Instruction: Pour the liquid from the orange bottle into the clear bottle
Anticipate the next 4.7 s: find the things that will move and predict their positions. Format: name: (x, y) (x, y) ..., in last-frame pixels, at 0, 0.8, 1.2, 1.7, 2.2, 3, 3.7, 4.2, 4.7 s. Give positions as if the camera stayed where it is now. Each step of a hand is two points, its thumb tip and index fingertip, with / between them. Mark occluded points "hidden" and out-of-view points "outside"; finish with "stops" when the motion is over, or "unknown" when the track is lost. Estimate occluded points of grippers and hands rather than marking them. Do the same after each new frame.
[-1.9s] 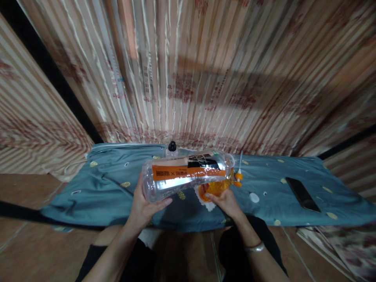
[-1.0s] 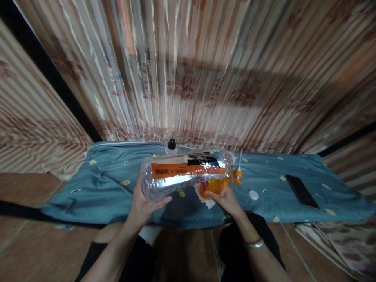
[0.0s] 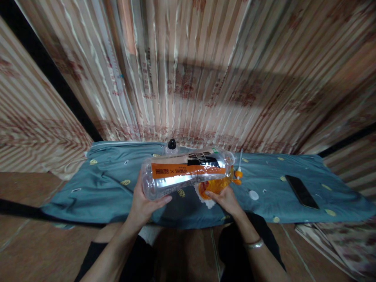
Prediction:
left hand: (171, 195)/(155, 167) (172, 194)/(154, 163) (171, 194)/(155, 163) (171, 195)/(155, 164) (170, 194)/(156, 167) (169, 193)/(157, 166) (170, 196)/(159, 177) (170, 198)/(158, 170) (170, 195)/(159, 170)
right hand: (204, 191)/(207, 182) (205, 191)/(209, 181) (204, 191)/(210, 181) (214, 183)/(230, 161) (213, 176)/(218, 162) (212, 176)/(219, 164) (213, 176)/(219, 162) (212, 176)/(219, 163) (213, 176)/(220, 165)

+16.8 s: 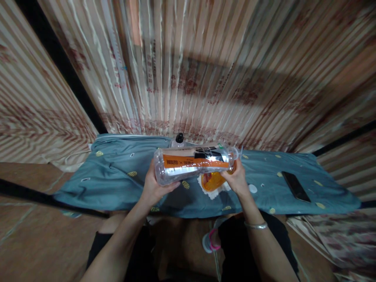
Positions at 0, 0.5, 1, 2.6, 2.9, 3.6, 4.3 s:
left hand: (180, 181)/(166, 158) (179, 181)/(168, 162) (179, 183)/(168, 165) unknown
right hand: (217, 168)/(224, 158) (217, 168)/(224, 157) (217, 168)/(225, 158) (211, 178)/(216, 166) stops

